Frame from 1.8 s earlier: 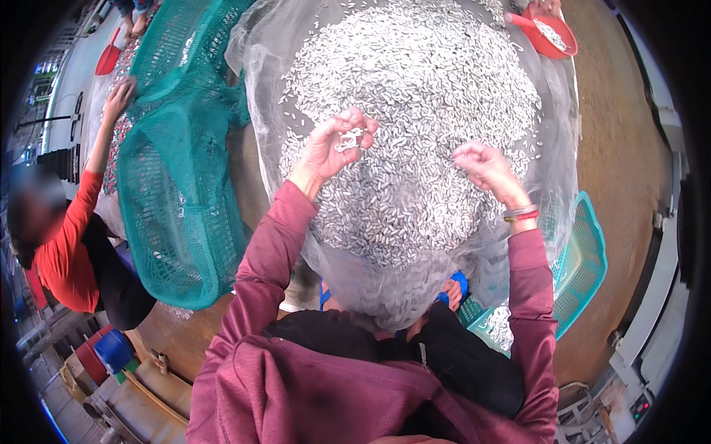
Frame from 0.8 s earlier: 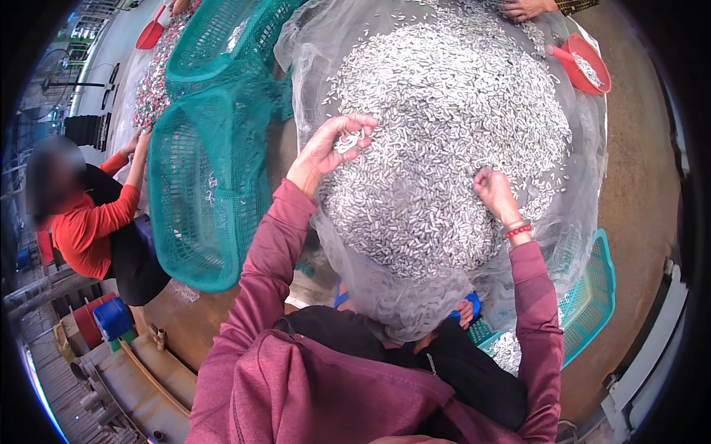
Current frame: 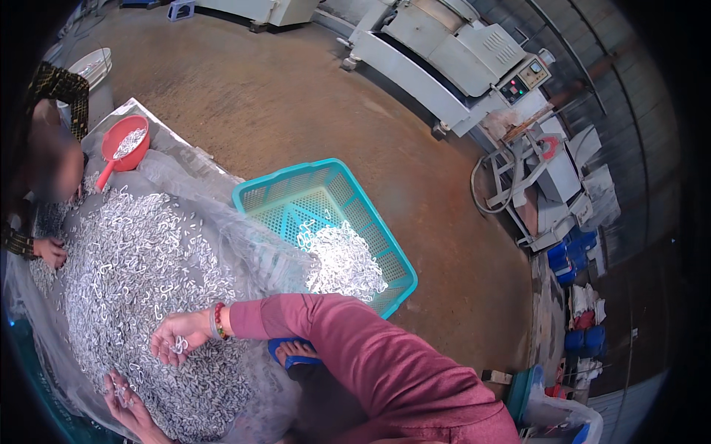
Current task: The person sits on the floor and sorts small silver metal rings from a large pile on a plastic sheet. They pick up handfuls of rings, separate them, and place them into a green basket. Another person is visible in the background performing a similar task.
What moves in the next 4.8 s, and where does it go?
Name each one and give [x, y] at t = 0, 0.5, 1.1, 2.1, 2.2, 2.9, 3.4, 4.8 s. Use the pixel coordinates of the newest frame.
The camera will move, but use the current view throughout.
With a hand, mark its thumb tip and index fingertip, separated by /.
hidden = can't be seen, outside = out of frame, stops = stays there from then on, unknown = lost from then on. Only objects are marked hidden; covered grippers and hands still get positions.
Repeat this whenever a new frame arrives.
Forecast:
handful of small silver rings: [179, 345] [208, 340] hidden hidden hidden hidden hidden hidden
left hand: [106, 385]/[107, 373] [130, 364]/[123, 349] [154, 388]/[134, 382] [164, 387]/[154, 375] [163, 390]/[153, 379] [146, 384]/[153, 383] [145, 382]/[147, 379] [122, 394]/[135, 403]
right hand: [165, 344]/[159, 353] [213, 348]/[191, 346] [264, 253]/[253, 246] [176, 349]/[149, 351] [176, 350]/[149, 352] [168, 352]/[159, 351] [162, 337]/[159, 338] [256, 140]/[242, 137]

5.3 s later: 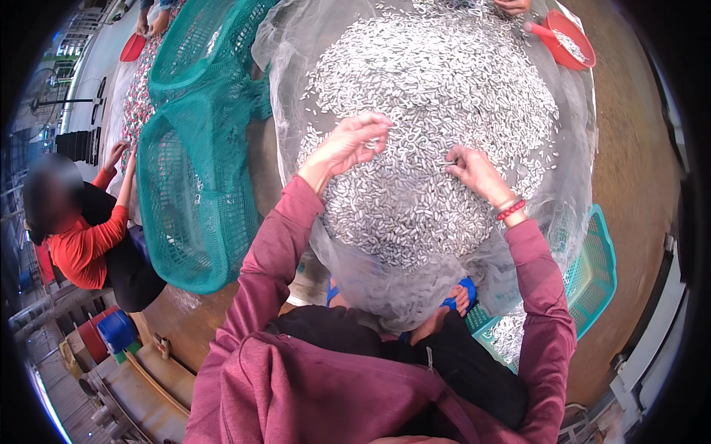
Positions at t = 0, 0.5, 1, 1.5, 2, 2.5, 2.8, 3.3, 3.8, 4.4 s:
handful of small silver rings: hidden hidden hidden hidden hidden [344, 139] [357, 115] hidden hidden hidden
handful of small silver rings: hidden [523, 193] hidden hidden hidden hidden hidden hidden [481, 179] [441, 183]
left hand: [383, 125]/[389, 130] [393, 146]/[375, 148] [413, 140]/[406, 137] [396, 138]/[396, 145] [419, 123]/[418, 128] [358, 121]/[354, 142] [365, 96]/[363, 105] [390, 131]/[375, 124] [370, 121]/[372, 131] [400, 132]/[397, 136]
right hand: [449, 166]/[453, 161] [515, 160]/[522, 188] [463, 157]/[471, 166] [475, 163]/[480, 174] [450, 142]/[449, 142] [437, 157]/[434, 152] [432, 160]/[433, 160] [460, 157]/[462, 154] [485, 156]/[485, 165] [426, 161]/[418, 167]

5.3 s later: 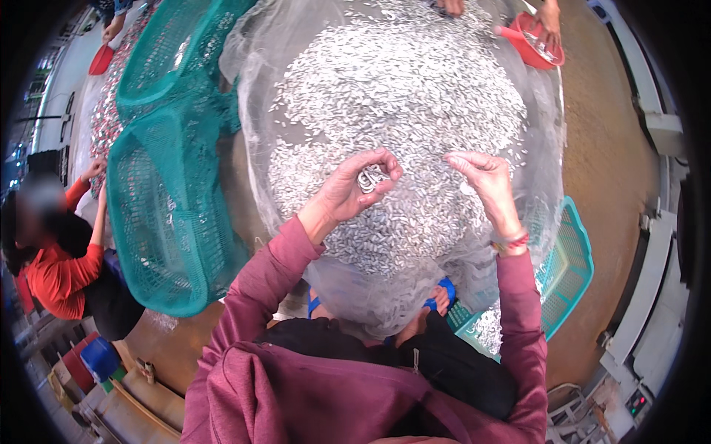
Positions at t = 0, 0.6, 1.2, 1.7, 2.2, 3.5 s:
handful of small silver rings: [372, 178] hidden hidden [325, 169] hidden hidden
handful of small silver rings: [454, 203] [479, 211] [454, 220] [491, 215] hidden hidden
left hand: [380, 150]/[389, 167] [442, 194]/[443, 192] [437, 209]/[432, 218] [319, 137]/[322, 161] [385, 150]/[381, 153] [338, 156]/[335, 160]
right hand: [456, 161]/[449, 157] [475, 173]/[458, 167] [455, 196]/[447, 192] [499, 188]/[498, 205] [446, 147]/[438, 150] [581, 189]/[578, 173]

